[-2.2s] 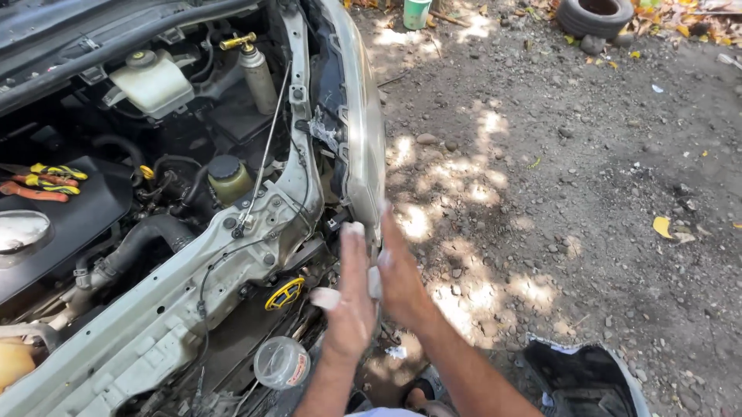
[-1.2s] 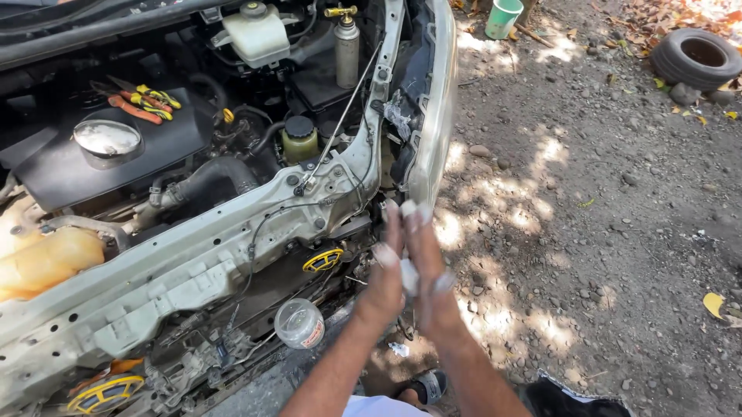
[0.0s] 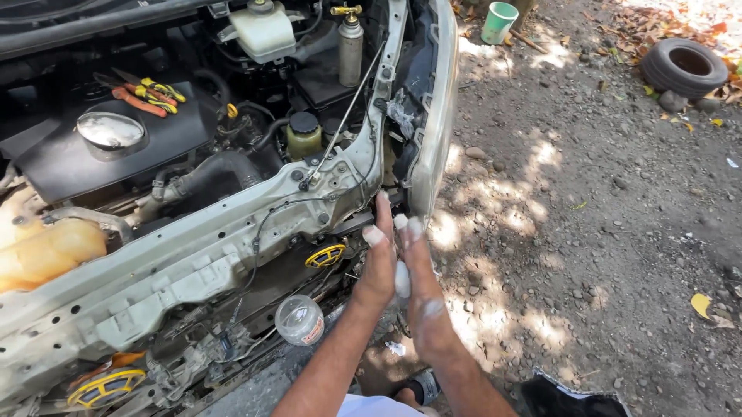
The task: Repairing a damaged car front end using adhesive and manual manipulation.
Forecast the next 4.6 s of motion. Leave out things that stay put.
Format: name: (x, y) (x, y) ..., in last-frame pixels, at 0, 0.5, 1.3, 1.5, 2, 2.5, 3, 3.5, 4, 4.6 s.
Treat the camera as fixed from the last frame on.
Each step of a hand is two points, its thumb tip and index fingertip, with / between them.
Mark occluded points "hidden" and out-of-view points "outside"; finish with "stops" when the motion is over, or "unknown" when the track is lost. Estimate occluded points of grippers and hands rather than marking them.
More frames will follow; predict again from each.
lump of light grey epoxy putty: (401, 279) (411, 273) (404, 286) (430, 277) (411, 279) (404, 289) (434, 286) (439, 278) (434, 265) (471, 258)
left hand: (372, 238)/(389, 199) (383, 259)/(389, 212) (379, 249)/(384, 212) (410, 279)/(412, 226) (385, 248)/(401, 211) (390, 261)/(389, 219) (410, 284)/(411, 242) (417, 294)/(417, 246) (391, 253)/(408, 225) (435, 248)/(421, 224)
right hand: (440, 291)/(419, 224) (448, 258)/(433, 204) (430, 244)/(404, 219) (458, 247)/(447, 210) (446, 270)/(428, 223) (429, 294)/(420, 237) (467, 264)/(447, 222) (457, 251)/(454, 211) (433, 263)/(432, 230) (504, 240)/(456, 202)

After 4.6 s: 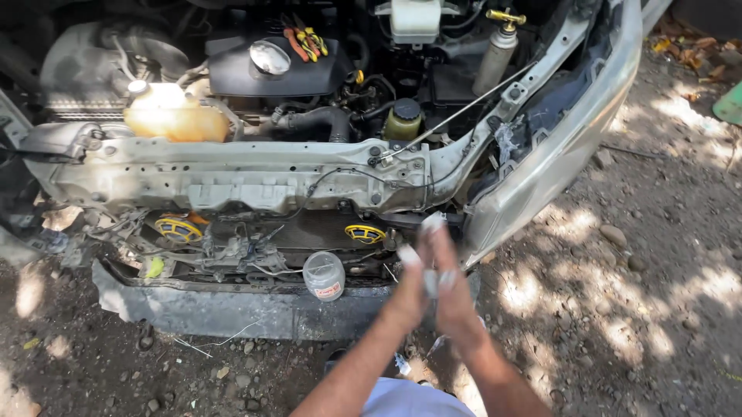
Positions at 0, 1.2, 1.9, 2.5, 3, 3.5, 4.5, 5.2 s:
lump of light grey epoxy putty: (430, 283) (363, 252) (378, 257) (378, 272) (392, 269) (383, 260) (382, 244) (368, 250)
left hand: (405, 255)/(424, 234) (344, 207)/(369, 182) (336, 242)/(378, 191) (353, 232)/(384, 195) (355, 263)/(388, 216) (326, 245)/(383, 202) (371, 204)/(386, 189) (330, 216)/(394, 213)
right hand: (444, 275)/(440, 222) (375, 254)/(381, 196) (401, 238)/(420, 192) (385, 289)/(401, 213) (428, 237)/(435, 185) (407, 229)/(418, 183) (391, 245)/(399, 203) (372, 230)/(382, 198)

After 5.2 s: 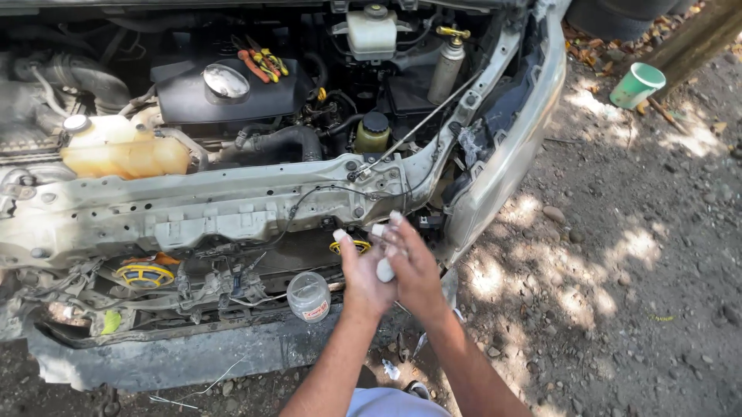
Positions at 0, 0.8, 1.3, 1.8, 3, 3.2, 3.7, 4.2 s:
lump of light grey epoxy putty: (385, 270) (399, 256) (377, 267) (378, 268) (389, 259) (374, 258) (360, 269) (365, 247)
left hand: (338, 240)/(401, 230) (365, 238)/(383, 210) (358, 220)/(385, 210) (356, 222)/(371, 201) (343, 233)/(357, 216) (328, 239)/(369, 239) (334, 242)/(377, 229) (338, 245)/(356, 218)
right hand: (393, 249)/(395, 217) (420, 218)/(415, 190) (377, 254)/(392, 212) (384, 274)/(393, 225) (429, 227)/(394, 232) (399, 230)/(376, 239) (354, 238)/(366, 207) (390, 208)/(383, 185)

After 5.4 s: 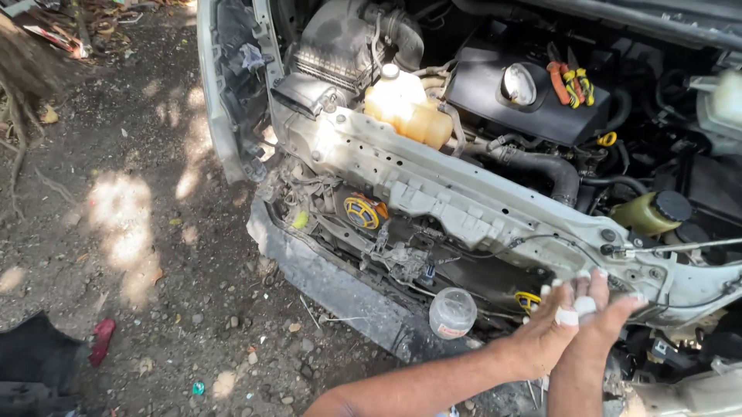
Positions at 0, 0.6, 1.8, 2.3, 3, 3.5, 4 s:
lump of light grey epoxy putty: (584, 306) (539, 312) (496, 284) (495, 285) (516, 294) (503, 300) (517, 316)
left hand: (563, 286)/(580, 283) (535, 281)/(534, 255) (490, 240)/(512, 232) (494, 234)/(523, 240) (506, 243)/(529, 234) (496, 238)/(536, 243) (519, 261)/(542, 259)
right hand: (631, 306)/(583, 267) (580, 293)/(551, 281) (508, 297)/(529, 265) (499, 292)/(512, 243) (542, 286)/(552, 252) (534, 307)/(554, 256) (545, 294)/(561, 252)

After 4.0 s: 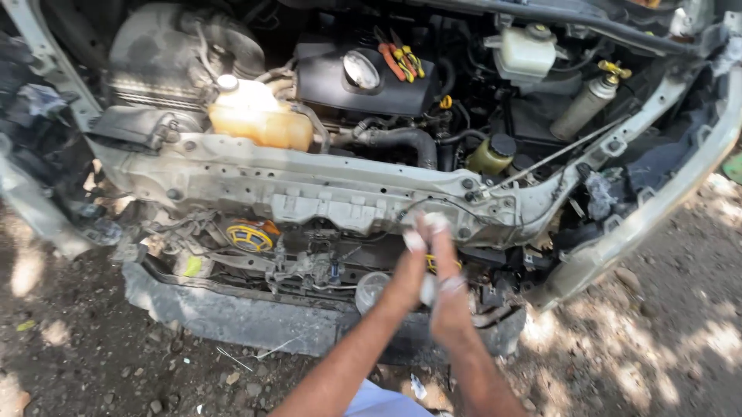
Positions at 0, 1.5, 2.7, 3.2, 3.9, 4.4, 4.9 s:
lump of light grey epoxy putty: (428, 290) (429, 264) hidden (439, 277) (453, 264) (436, 252) (462, 264)
left hand: (414, 240)/(432, 228) (409, 223)/(433, 216) (375, 226)/(439, 228) (418, 238)/(447, 233) (423, 243)/(441, 228) (424, 238)/(440, 228) (392, 237)/(424, 230)
right hand: (442, 266)/(443, 222) (457, 265)/(455, 221) (415, 271)/(420, 237) (470, 239)/(467, 218) (490, 240)/(474, 215) (474, 259)/(458, 234) (507, 244)/(470, 239)

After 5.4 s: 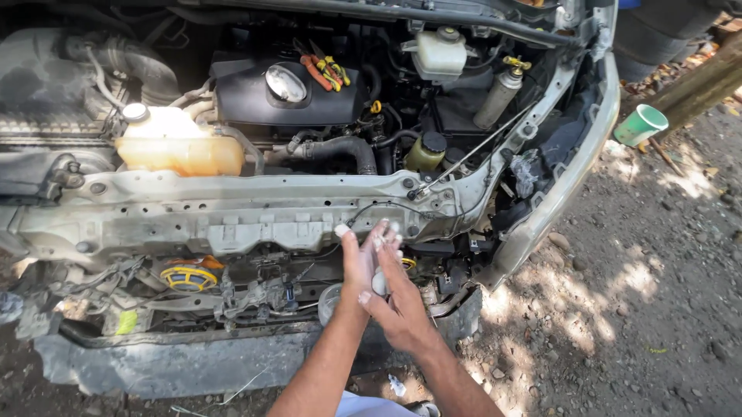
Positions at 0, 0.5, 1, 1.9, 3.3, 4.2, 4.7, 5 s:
lump of light grey epoxy putty: (379, 283) (386, 281) (421, 270) (441, 284) (419, 260) (413, 276) (415, 266) (394, 273)
left hand: (345, 235)/(393, 227) (365, 241)/(385, 225) (389, 267)/(419, 263) (426, 274)/(430, 245) (406, 241)/(401, 228) (377, 246)/(425, 238) (380, 251)/(411, 236) (379, 215)/(400, 215)
right hand: (375, 284)/(383, 242) (394, 275)/(409, 232) (429, 260)/(447, 225) (475, 249)/(455, 219) (444, 255)/(431, 231) (426, 257)/(434, 221) (426, 240)/(427, 215) (419, 282)/(414, 246)

